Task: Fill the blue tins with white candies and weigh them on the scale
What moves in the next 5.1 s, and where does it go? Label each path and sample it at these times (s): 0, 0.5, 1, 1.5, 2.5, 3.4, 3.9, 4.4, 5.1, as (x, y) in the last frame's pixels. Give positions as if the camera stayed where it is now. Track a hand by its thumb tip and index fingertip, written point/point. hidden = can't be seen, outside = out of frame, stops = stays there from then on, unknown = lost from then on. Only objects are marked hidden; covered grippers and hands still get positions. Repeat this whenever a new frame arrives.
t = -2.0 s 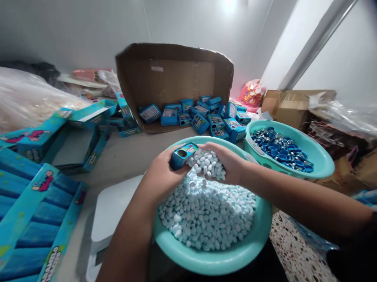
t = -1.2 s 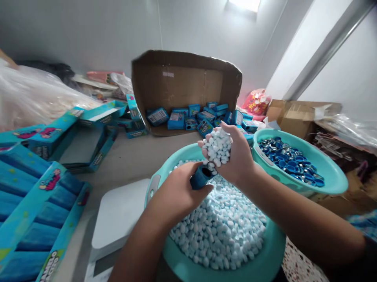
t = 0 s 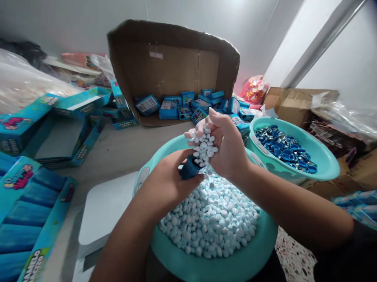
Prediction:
blue candy tin: (190, 168) (192, 169) (190, 167) (191, 166) (190, 167) (185, 154) (182, 163) (183, 164) (181, 160)
handful of white candies: (204, 147) (196, 141) (200, 148) hidden hidden hidden hidden hidden hidden
small handful of white candies: hidden hidden hidden hidden hidden (212, 172) (195, 145) (196, 149) hidden
left hand: (203, 174)/(204, 156) (206, 174)/(201, 154) (202, 172)/(203, 153) (204, 172)/(201, 157) (205, 170)/(200, 158) (195, 160)/(186, 147) (197, 165)/(197, 157) (199, 165)/(198, 156) (191, 162)/(174, 155)
right hand: (210, 101)/(197, 112) (215, 91)/(190, 108) (211, 103)/(204, 138) (197, 124)/(192, 144) (192, 157)/(191, 160) (207, 189)/(203, 183) (191, 161)/(188, 161) (200, 157)/(185, 155) (208, 159)/(175, 146)

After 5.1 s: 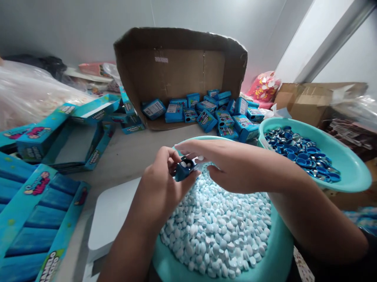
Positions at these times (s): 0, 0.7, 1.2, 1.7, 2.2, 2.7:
blue candy tin: (184, 168) (190, 166) (186, 172) (170, 163) (106, 206) (106, 217)
left hand: (195, 170)/(178, 163) (198, 172)/(180, 159) (201, 173)/(181, 159) (175, 168)/(140, 131) (95, 211)/(92, 175) outside/(29, 189)
right hand: (212, 168)/(177, 155) (208, 153)/(204, 159) (193, 165)/(186, 168) (201, 138)/(191, 142) (192, 189)/(185, 172) (199, 190)/(197, 187)

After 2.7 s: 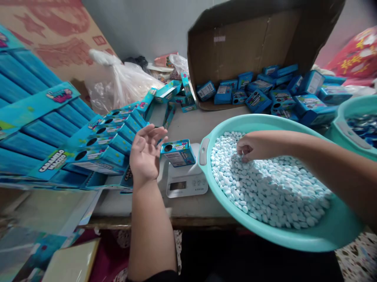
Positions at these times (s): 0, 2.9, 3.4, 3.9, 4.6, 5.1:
left hand: (143, 137)/(154, 127) (154, 135)/(178, 143) unknown

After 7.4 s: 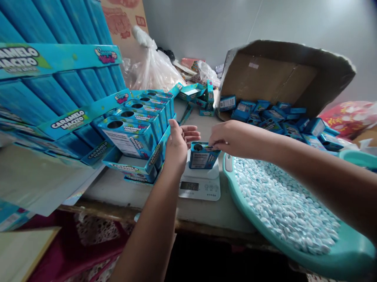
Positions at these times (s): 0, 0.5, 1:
right hand: (216, 146)/(213, 152) (193, 143)/(188, 142) (251, 158)/(250, 156)

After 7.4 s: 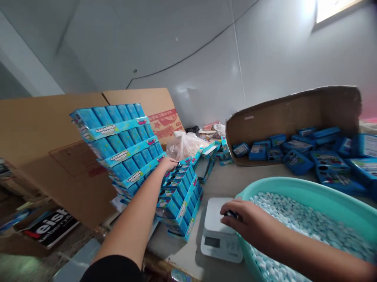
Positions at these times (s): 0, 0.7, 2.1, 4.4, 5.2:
bunch of blue tin lids: (232, 215) (236, 214) (239, 211) (239, 213) (236, 232)
right hand: (222, 219)/(221, 222) (227, 216)/(229, 220) (230, 209)/(231, 215) (230, 211)/(232, 216) (225, 238)/(221, 226)

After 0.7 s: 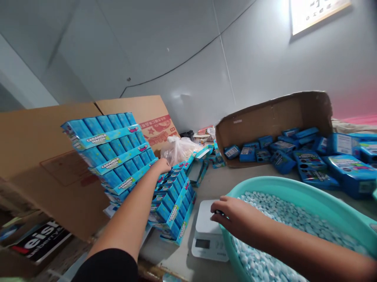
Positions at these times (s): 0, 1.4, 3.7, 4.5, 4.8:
bunch of blue tin lids: (220, 214) (224, 210) (223, 213) (219, 230) (225, 212)
blue tin lid: hidden hidden hidden (208, 228) (161, 196)
right hand: (212, 216)/(214, 220) (215, 210)/(217, 215) (215, 211)/(217, 216) (208, 236)/(205, 225) (209, 221)/(208, 208)

